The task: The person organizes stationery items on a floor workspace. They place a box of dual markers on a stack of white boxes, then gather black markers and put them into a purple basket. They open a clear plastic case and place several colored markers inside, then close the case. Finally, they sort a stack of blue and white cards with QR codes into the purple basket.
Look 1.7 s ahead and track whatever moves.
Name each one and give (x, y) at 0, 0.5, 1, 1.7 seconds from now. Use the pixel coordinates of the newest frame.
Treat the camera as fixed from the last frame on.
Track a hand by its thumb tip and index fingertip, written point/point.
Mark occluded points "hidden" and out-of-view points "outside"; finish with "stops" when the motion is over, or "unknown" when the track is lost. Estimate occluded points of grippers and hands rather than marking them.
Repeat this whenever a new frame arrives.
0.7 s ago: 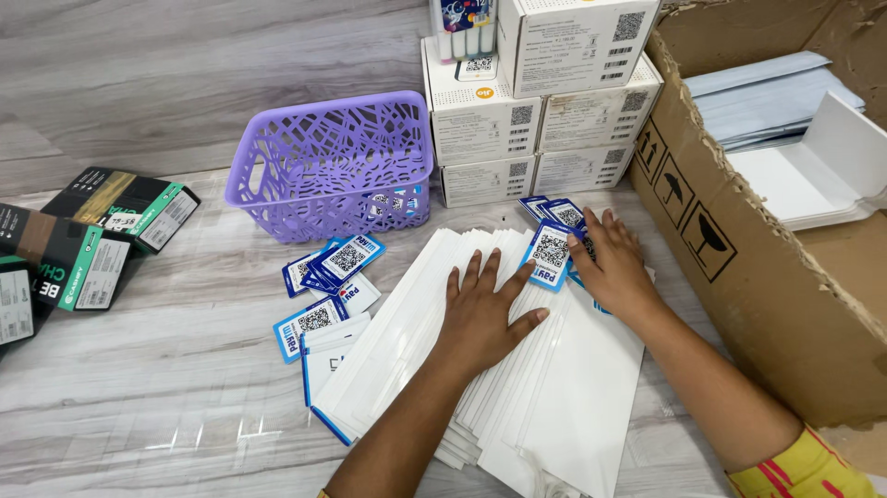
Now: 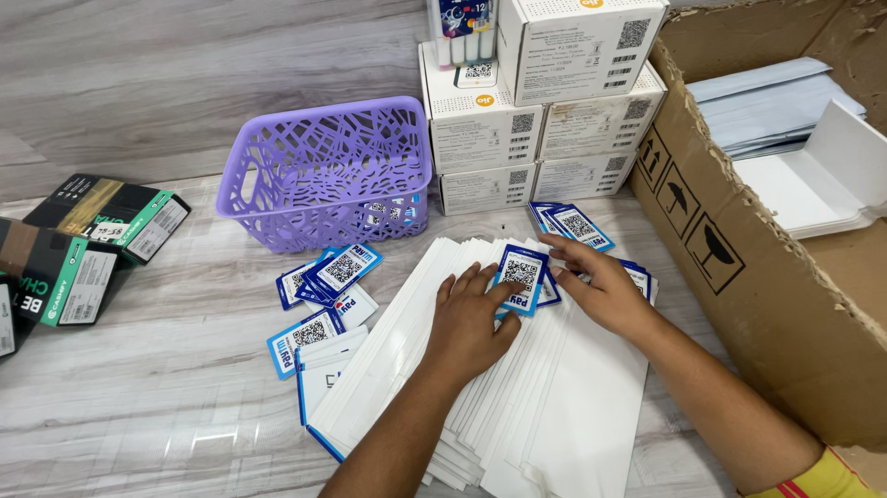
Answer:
left hand: (520, 319)/(520, 285) (529, 315)/(511, 295) (516, 326)/(515, 292) (499, 323)/(526, 273)
right hand: (556, 271)/(542, 237) (536, 310)/(529, 245) (532, 297)/(531, 235) (523, 316)/(534, 253)

